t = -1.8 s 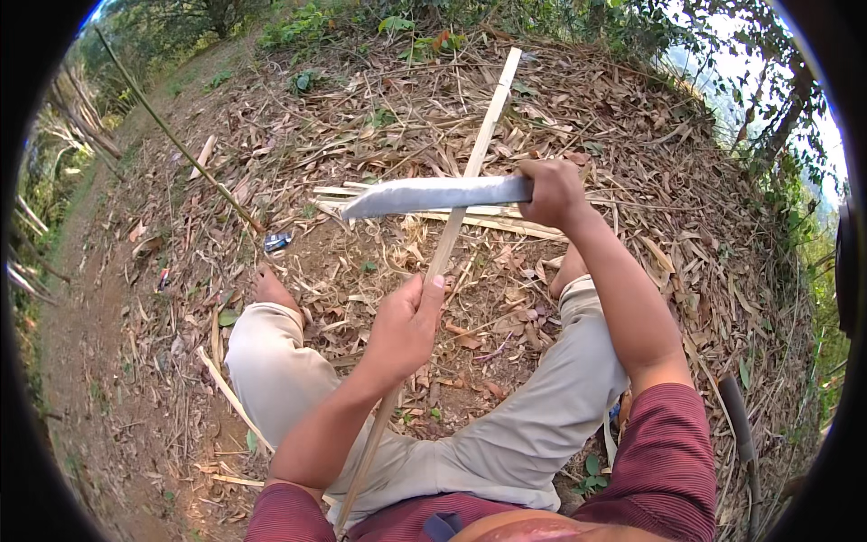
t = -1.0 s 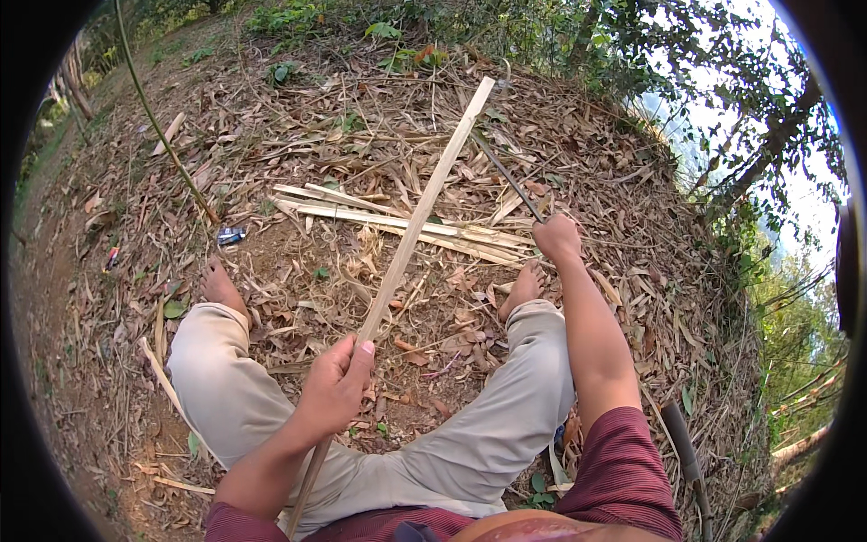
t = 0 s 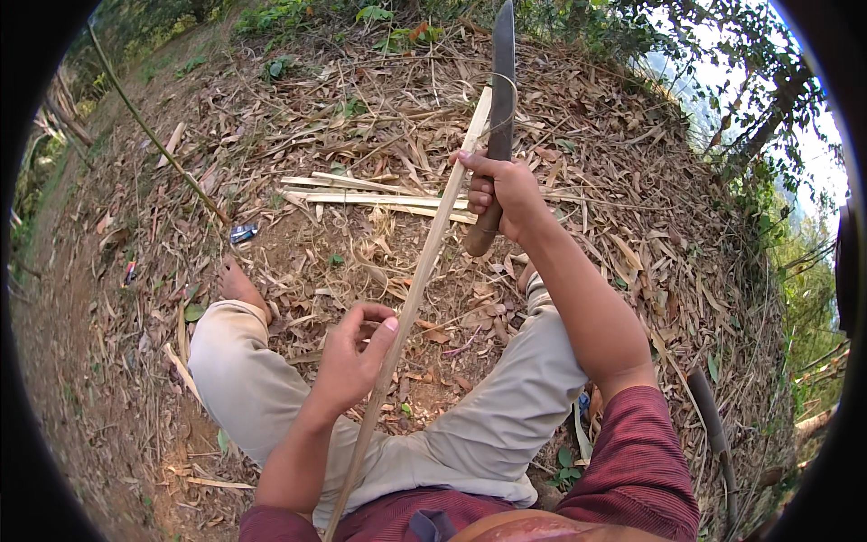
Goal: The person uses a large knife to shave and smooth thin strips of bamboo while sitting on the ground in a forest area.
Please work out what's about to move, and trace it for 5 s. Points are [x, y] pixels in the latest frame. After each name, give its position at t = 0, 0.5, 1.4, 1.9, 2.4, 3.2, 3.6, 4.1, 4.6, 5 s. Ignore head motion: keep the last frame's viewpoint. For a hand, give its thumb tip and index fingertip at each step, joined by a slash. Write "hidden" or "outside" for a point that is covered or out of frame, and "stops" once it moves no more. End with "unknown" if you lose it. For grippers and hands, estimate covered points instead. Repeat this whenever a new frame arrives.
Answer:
large knife with wooden handle: [501, 129] [381, 137] [386, 206] [361, 198] [371, 242] [409, 129] [338, 290] [503, 122] [392, 150] [338, 262]
thin shaved bamboo strip: [413, 298] [347, 302] [356, 307] [363, 300] [356, 311] [344, 312] [348, 314] [382, 342] [351, 296] [376, 280]
left hand: [391, 320]/[394, 322] [346, 281]/[365, 297] [357, 297]/[368, 318] [365, 295]/[379, 316] [356, 305]/[369, 328] [327, 295]/[362, 309] [344, 307]/[358, 322] [383, 346]/[393, 363] [347, 268]/[362, 285] [375, 243]/[388, 249]
right hand: [464, 155]/[457, 160] [396, 200]/[402, 207] [462, 201]/[461, 192] [448, 220]/[453, 213] [446, 210]/[446, 205] [442, 173]/[449, 182] [411, 284]/[413, 259] [506, 140]/[514, 154] [447, 193]/[459, 193] [430, 247]/[425, 226]

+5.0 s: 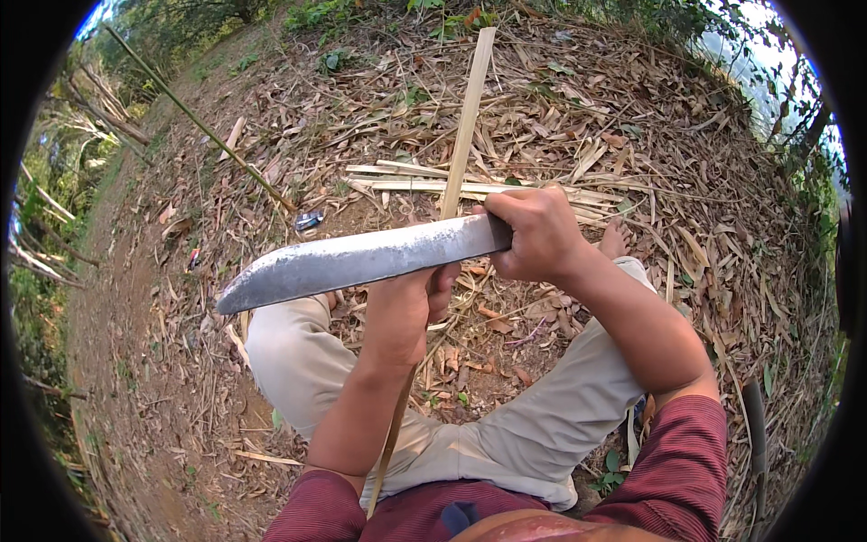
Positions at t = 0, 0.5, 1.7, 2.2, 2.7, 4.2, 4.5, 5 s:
large knife with wooden handle: [400, 252] [406, 225] [477, 117] [430, 193] [538, 92] [413, 179] [458, 150] [551, 128]
thin shaved bamboo strip: [436, 271] [436, 271] [417, 292] [436, 297] [437, 299] [424, 299] [435, 303] [459, 302]
left hand: [435, 233]/[449, 240] [433, 254]/[450, 266] [419, 270]/[434, 284] [429, 301]/[436, 322] [425, 304]/[433, 327] [415, 290]/[429, 299] [421, 291]/[457, 307] [437, 312]/[460, 345]
right hand: [493, 238]/[489, 217] [493, 216]/[485, 195] [529, 181]/[543, 195] [525, 209]/[524, 194] [569, 142]/[576, 152] [451, 229]/[467, 240] [447, 221]/[469, 235] [525, 146]/[531, 175]

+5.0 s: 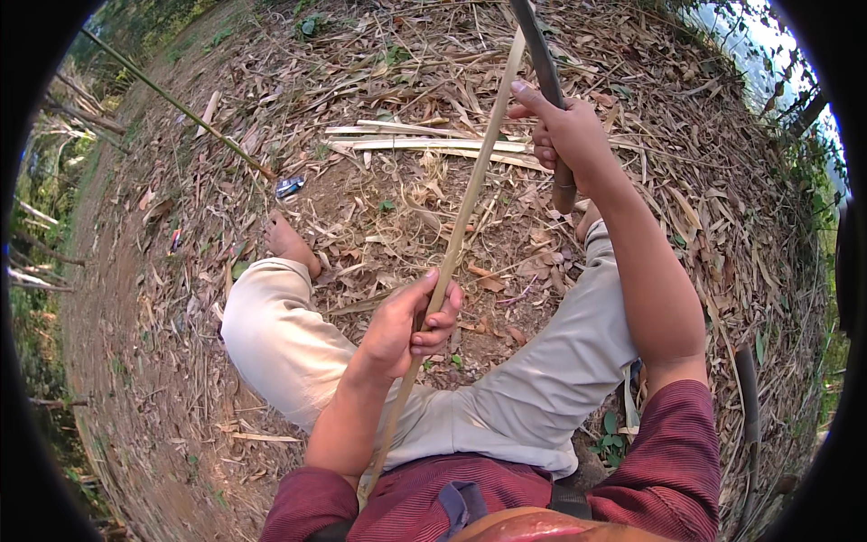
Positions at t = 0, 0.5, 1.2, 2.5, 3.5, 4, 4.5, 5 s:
large knife with wooden handle: [545, 75] [381, 257] [398, 231] [449, 120] [553, 42] [490, 101] [565, 59] [428, 70]
thin shaved bamboo strip: [451, 257] [414, 233] [419, 247] [426, 253] [410, 242] [425, 247] [467, 237] [418, 238]
left hand: [427, 269]/[454, 303] [395, 261]/[410, 280] [405, 253]/[419, 280] [408, 280]/[420, 314] [392, 285]/[410, 315] [406, 262]/[435, 295] [412, 295]/[444, 336] [398, 261]/[407, 291]
right hand: [518, 91]/[523, 122] [413, 281]/[476, 250] [448, 252]/[502, 237] [490, 160]/[530, 183] [555, 65]/[572, 111] [456, 99]/[456, 120] [527, 60]/[528, 71] [461, 123]/[496, 173]

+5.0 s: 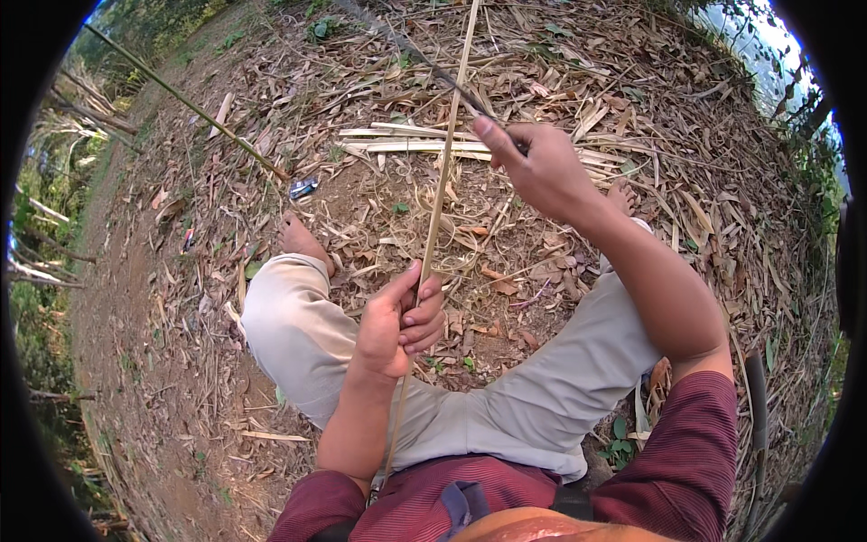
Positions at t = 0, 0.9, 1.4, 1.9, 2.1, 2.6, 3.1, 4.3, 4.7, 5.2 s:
large knife with wooden handle: [440, 75] [436, 139] [431, 194] [475, 170] [589, 63] [646, 89] [454, 241] [438, 208] [452, 274] [507, 103]
thin shaved bamboo strip: [432, 241] [428, 247] [429, 259] [441, 259] [476, 272] [483, 250] [432, 232] [427, 260] [433, 255] [435, 255]
left hand: [412, 263]/[421, 294] [415, 274]/[425, 303] [424, 278]/[435, 303] [427, 292]/[437, 321] [462, 301]/[466, 330] [457, 301]/[460, 329] [436, 268]/[450, 269] [437, 289]/[450, 290] stops
right hand: [474, 127]/[509, 177] [483, 178]/[532, 188] [485, 221]/[538, 202] [523, 175]/[556, 152] [597, 93]/[616, 126] [653, 126]/[668, 144] [530, 237]/[533, 219] [524, 222]/[525, 214] [520, 235]/[520, 224] [557, 159]/[574, 166]

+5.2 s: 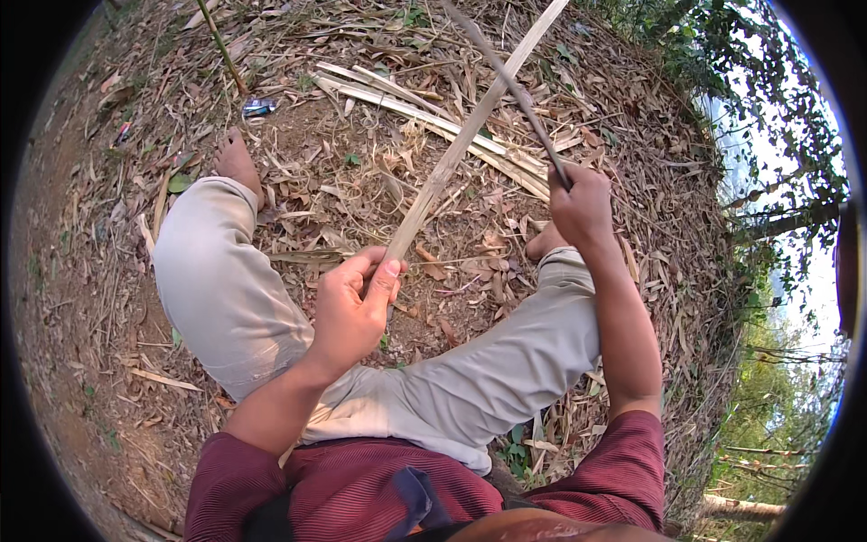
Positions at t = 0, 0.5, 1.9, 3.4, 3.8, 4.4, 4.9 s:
large knife with wooden handle: [522, 102] [418, 202] [514, 207] [408, 288] stops
thin shaved bamboo strip: [412, 224] [407, 226] [92, 304] stops
wide pale bamboo strip: [433, 119] [433, 119] [433, 119] [457, 136] [454, 135] [465, 93] [412, 75]
left hand: [395, 263]/[406, 267] [385, 254]/[401, 254] [166, 247]/[146, 230] [421, 123]/[431, 110] [410, 119]/[419, 111] [425, 59]/[429, 47] outside
right hand: [550, 173]/[561, 185] [501, 219]/[510, 206] [533, 220]/[547, 221] [397, 326]/[403, 309] [410, 314]/[415, 309] [362, 224]/[386, 226] [391, 134]/[403, 127]

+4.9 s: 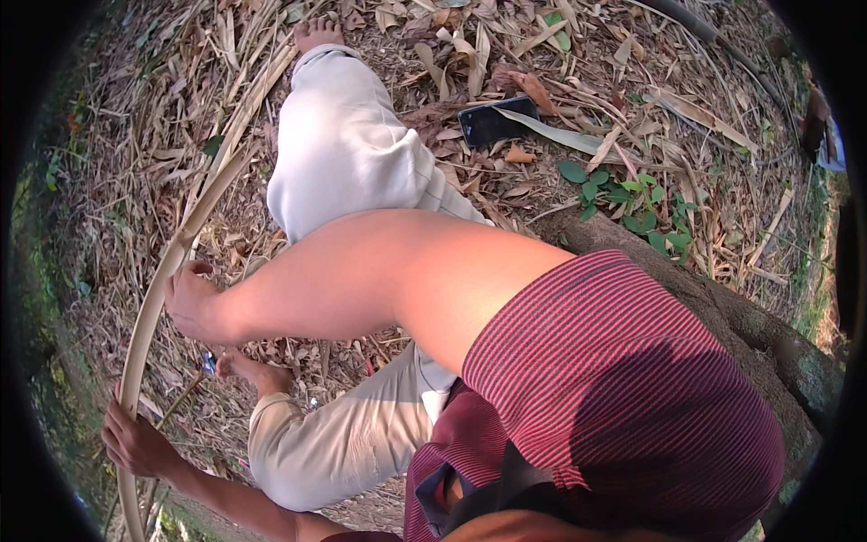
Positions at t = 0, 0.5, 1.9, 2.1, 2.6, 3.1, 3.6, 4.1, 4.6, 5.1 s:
wide pale bamboo strip: [146, 318] [110, 325] [161, 227] [121, 268] [171, 323] [163, 316] [175, 315] [170, 320] stops
left hand: [121, 410]/[110, 402] [132, 452]/[128, 454] [193, 310]/[221, 304] [166, 331]/[183, 314] [189, 330]/[199, 312] [186, 325]/[201, 308] [201, 313]/[210, 302] [196, 317]/[207, 309] [203, 310]/[214, 295] [201, 313]/[215, 306]
right hand: [198, 317]/[191, 298] [119, 315]/[114, 300] [116, 208]/[133, 208] [122, 286]/[149, 286] [221, 383]/[209, 344] [233, 377]/[215, 346] [238, 373]/[230, 348] [240, 374]/[232, 353] [245, 378]/[238, 360] [245, 382]/[239, 357]

